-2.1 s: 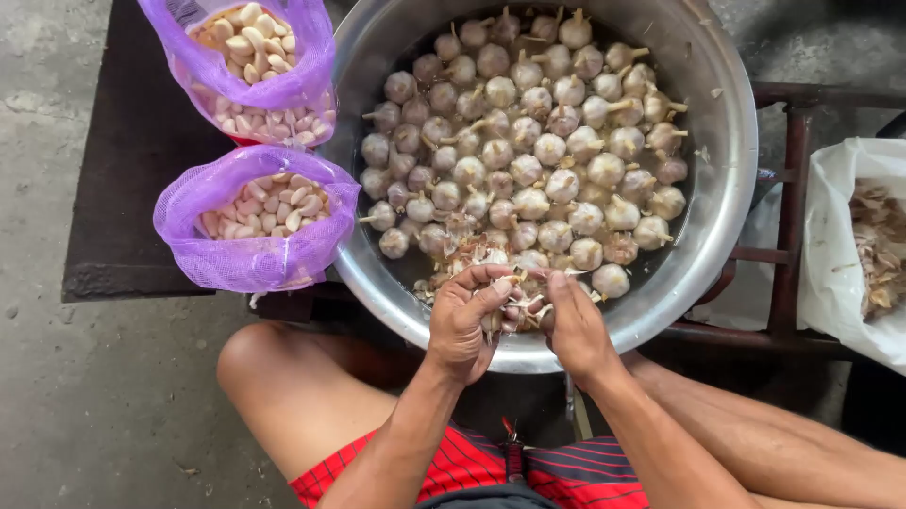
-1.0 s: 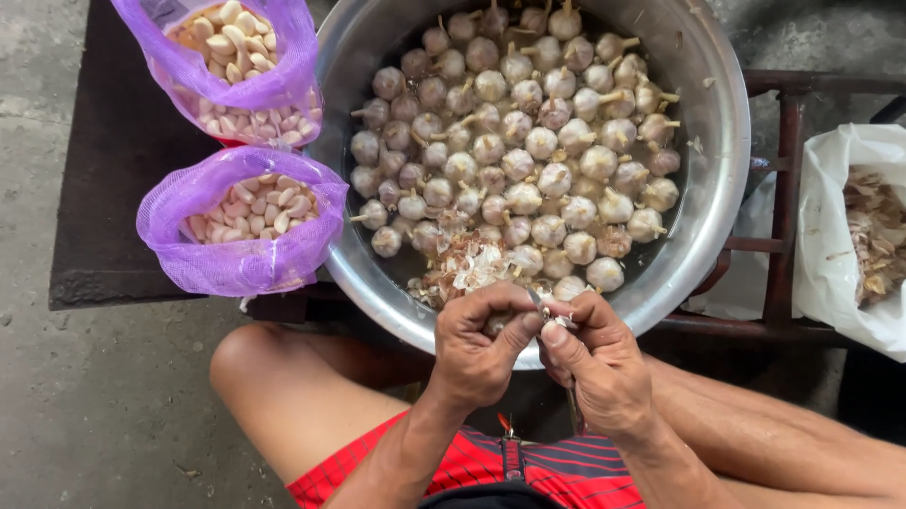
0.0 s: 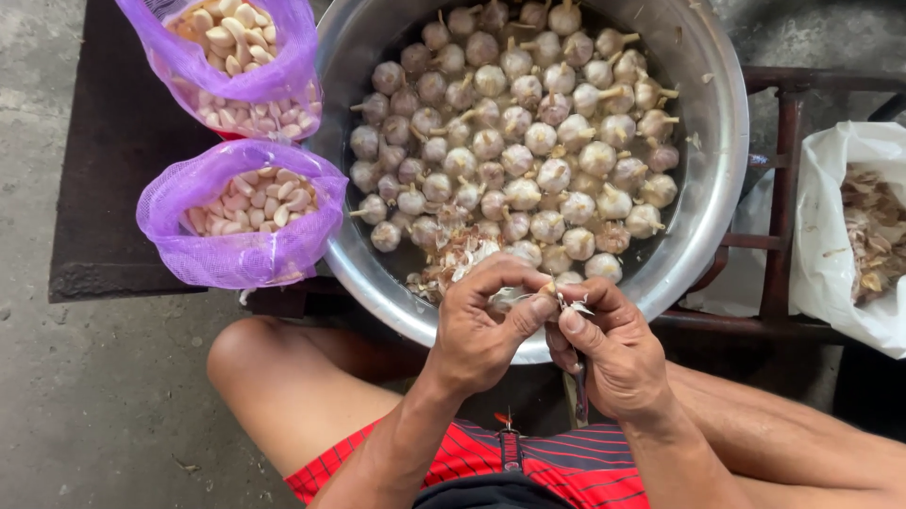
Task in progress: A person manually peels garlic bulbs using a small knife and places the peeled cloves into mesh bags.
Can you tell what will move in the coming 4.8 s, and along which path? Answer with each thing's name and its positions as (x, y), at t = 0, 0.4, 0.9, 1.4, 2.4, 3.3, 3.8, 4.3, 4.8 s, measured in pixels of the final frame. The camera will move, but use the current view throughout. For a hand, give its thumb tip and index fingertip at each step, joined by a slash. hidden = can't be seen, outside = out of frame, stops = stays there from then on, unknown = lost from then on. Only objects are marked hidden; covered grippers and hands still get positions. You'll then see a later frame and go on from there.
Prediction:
small metal knife: (573, 365) (576, 361) (588, 332) (588, 340) (590, 344) (590, 346) (590, 353) (612, 338) (618, 334)
left hand: (550, 298)/(550, 288) (540, 293)/(545, 278) (544, 291)/(545, 281) (544, 290)/(541, 298) (550, 293)/(542, 295) (536, 304)/(525, 297) (545, 298)/(536, 308) (522, 297)/(527, 299) (550, 309)/(548, 295)
right hand: (569, 319)/(566, 299) (568, 316)/(565, 296) (554, 293)/(548, 286) (551, 299)/(553, 290) (549, 303)/(545, 280) (562, 307)/(555, 292) (559, 317)/(560, 295) (567, 309)/(567, 288) (568, 310)/(576, 297)

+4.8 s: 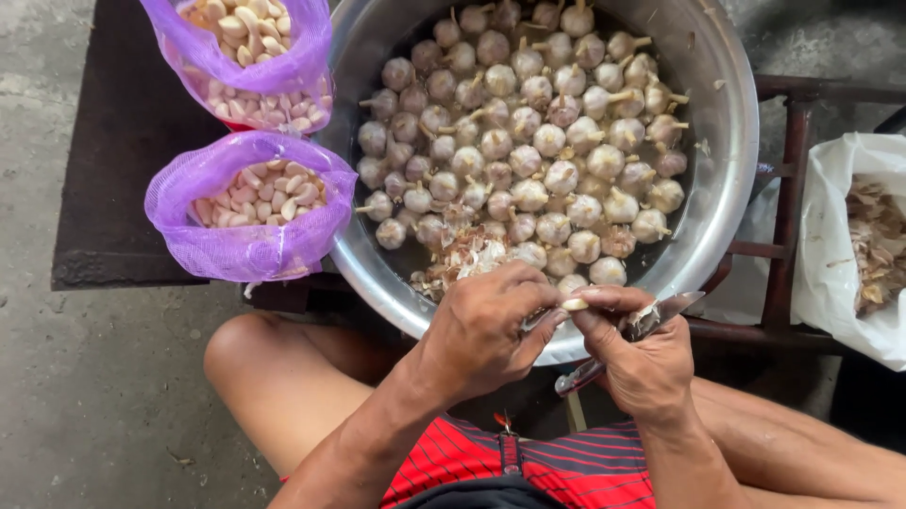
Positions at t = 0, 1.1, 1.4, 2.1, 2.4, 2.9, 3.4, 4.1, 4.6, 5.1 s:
small metal knife: (627, 338) (615, 343) (608, 338) (393, 219) (500, 212) (506, 265) (537, 241) (523, 262) (475, 265) (489, 284)
small garlic clove: (573, 304) (565, 309) (558, 306) (317, 189) hidden hidden hidden hidden hidden hidden
garlic bulb: hidden hidden hidden hidden (457, 254) (471, 265) (489, 241) (466, 238) (458, 238) (470, 261)
left hand: (563, 310)/(561, 297) (547, 314)/(532, 315) (527, 306)/(524, 304) (489, 274)/(496, 270) (473, 268)/(475, 235) (457, 242)/(474, 207) (497, 253)/(503, 233) (463, 248)/(480, 230) (456, 245)/(475, 226) (458, 269)/(474, 246)
right hand: (577, 312)/(585, 299) (568, 318)/(570, 300) (564, 314)/(560, 296) (335, 188)/(337, 181) (441, 139)/(446, 146) (464, 268)/(459, 258) (513, 245)/(516, 244) (500, 254)/(528, 222) (477, 288)/(481, 232) (496, 303)/(496, 269)

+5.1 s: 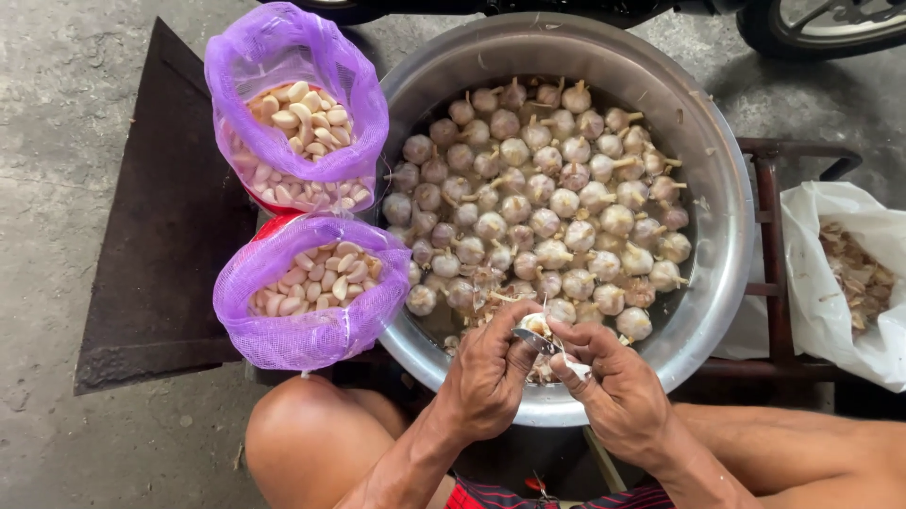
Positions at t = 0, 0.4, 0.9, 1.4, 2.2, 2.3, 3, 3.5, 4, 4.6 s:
small metal knife: (549, 348) (558, 364) (598, 395) (546, 353) (542, 334) (587, 404) (607, 393) (579, 351) (570, 354) (570, 370)
garlic bulb: (535, 328) (550, 349) (553, 328) (528, 328) (533, 335) (543, 334) (547, 313) (527, 305) (521, 309) (530, 318)
left hand: (536, 339)/(544, 314) (554, 368)/(556, 336) (551, 340)/(562, 315) (529, 339)/(537, 311) (544, 355)/(543, 326) (544, 344)/(554, 322) (536, 344)/(543, 324) (523, 343)/(525, 322) (526, 337)/(526, 324) (530, 343)/(523, 331)
right hand: (560, 366)/(552, 331) (560, 378)/(562, 359) (593, 333)/(589, 343) (555, 370)/(543, 327) (554, 355)/(552, 347) (571, 340)/(576, 348) (579, 301)/(567, 311) (534, 330)/(539, 319) (536, 326)/(535, 314) (540, 333)/(541, 335)

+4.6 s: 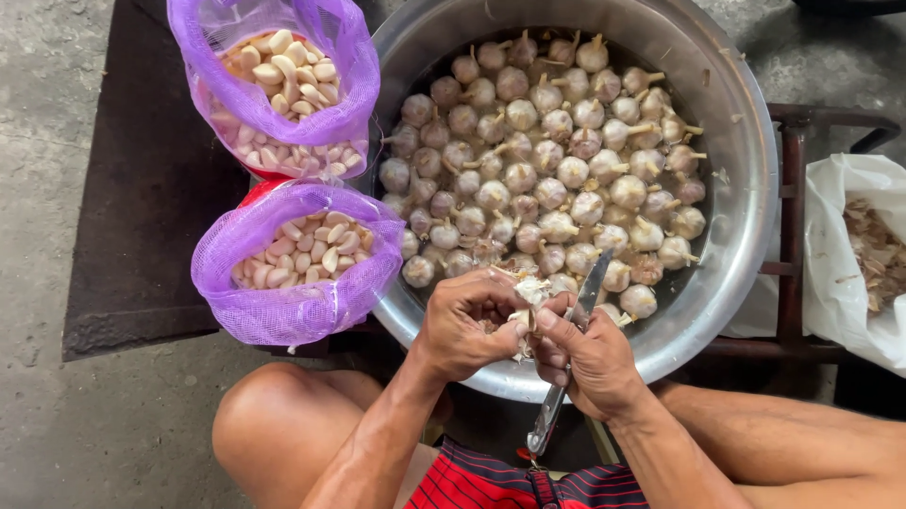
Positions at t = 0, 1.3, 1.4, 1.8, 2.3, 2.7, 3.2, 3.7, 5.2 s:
small metal knife: (571, 351) (577, 335) (580, 336) (585, 328) (596, 323) (600, 320) (596, 334) (583, 348) (583, 337)
garlic bulb: (531, 297) (547, 285) (545, 290) (543, 278) (562, 285) (567, 281) (560, 290) (548, 290) (539, 290)
left hand: (530, 324)/(523, 311) (529, 288)/(537, 292) (527, 292)/(539, 298) (540, 291)/(535, 285) (525, 288)/(534, 275) (509, 282)/(519, 264) (313, 245)/(304, 239) (556, 321)/(549, 316) (512, 284)/(518, 287)
right hand: (541, 312)/(543, 314) (553, 294)/(557, 301) (553, 296)/(553, 305) (553, 290)/(550, 302) (561, 289)/(569, 298) (576, 280)/(576, 283) (582, 300)/(556, 283) (570, 291)/(547, 304) (551, 306)/(545, 281)

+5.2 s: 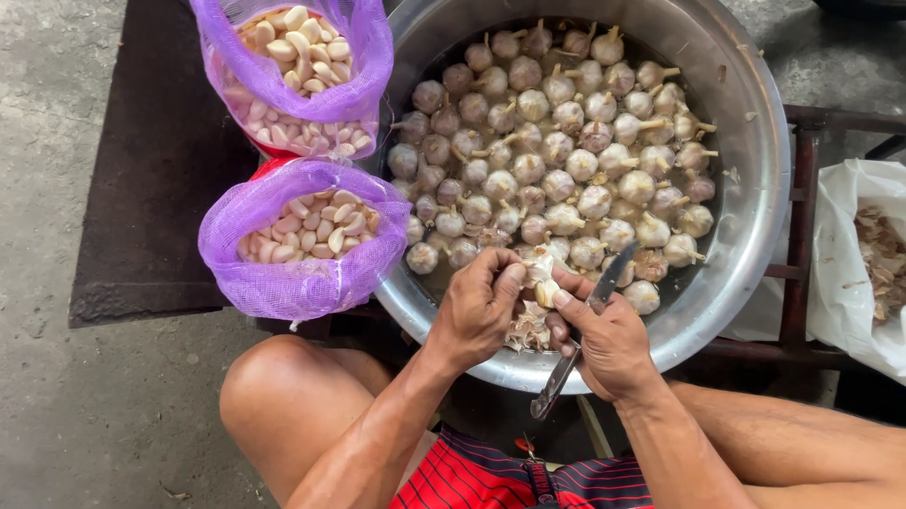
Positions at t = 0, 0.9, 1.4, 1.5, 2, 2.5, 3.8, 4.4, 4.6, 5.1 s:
small metal knife: (585, 328) (581, 336) (587, 328) (590, 325) (590, 326) (603, 327) (569, 316) (573, 319) (578, 316) (582, 314)
garlic bulb: (542, 279) (554, 285) (541, 281) (539, 281) (542, 283) (558, 290) (529, 268) (531, 273) (532, 273) (538, 269)
left hand: (516, 271)/(522, 274) (539, 298)/(541, 280) (528, 279)/(539, 273) (531, 280)/(544, 275) (524, 282)/(528, 299) (504, 266)/(514, 269) (527, 289)/(529, 284) (519, 276)/(517, 279) (499, 257)/(514, 259) (524, 281)/(517, 285)
right hand: (554, 296)/(549, 272) (558, 279)/(554, 296) (549, 289)/(549, 281) (549, 291)/(553, 284) (559, 295)/(555, 274) (568, 298)/(559, 266) (534, 274)/(542, 277) (531, 297)/(541, 282) (538, 291)/(544, 272) (541, 282)/(555, 273)

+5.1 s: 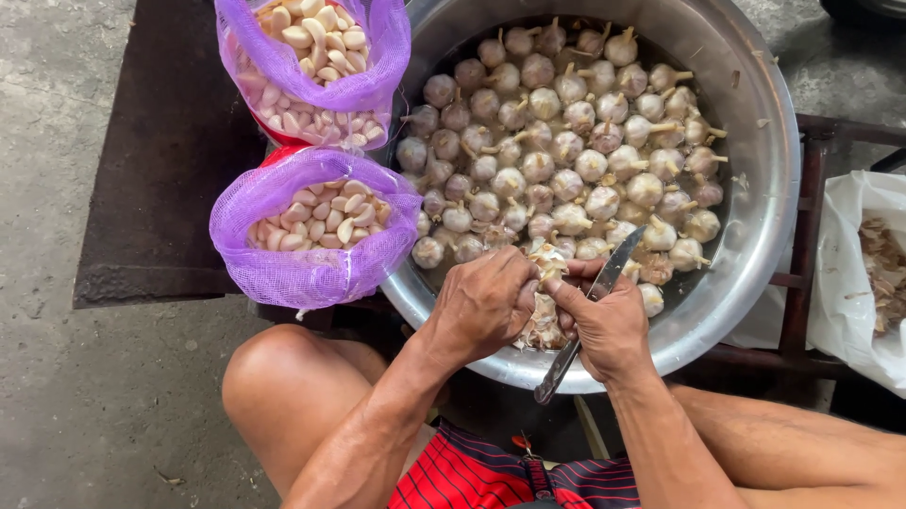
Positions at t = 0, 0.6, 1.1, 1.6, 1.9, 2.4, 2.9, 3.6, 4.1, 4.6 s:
small metal knife: (589, 314) (581, 330) (585, 321) (580, 330) (578, 327) (587, 322) (598, 319) (602, 321) (607, 323) (598, 324)
garlic bulb: (548, 267) (539, 277) (548, 269) (544, 270) (547, 272) (551, 272) (548, 271) (558, 268) (571, 274) (561, 283)
left hand: (534, 279)/(527, 283) (511, 268)/(513, 272) (544, 280)/(535, 288) (525, 254)/(533, 248) (535, 265)/(535, 269) (538, 266)/(536, 276) (536, 265)/(536, 282) (539, 265)/(540, 283) (519, 269)/(542, 262) (561, 281)/(563, 283)
right hand: (549, 281)/(564, 272) (551, 294)/(550, 272) (552, 286)/(564, 275) (555, 287)/(553, 268) (545, 292)/(545, 267) (554, 288)/(549, 272) (561, 288)/(558, 277) (572, 280)/(567, 258) (578, 283)/(574, 254) (567, 288)/(564, 265)

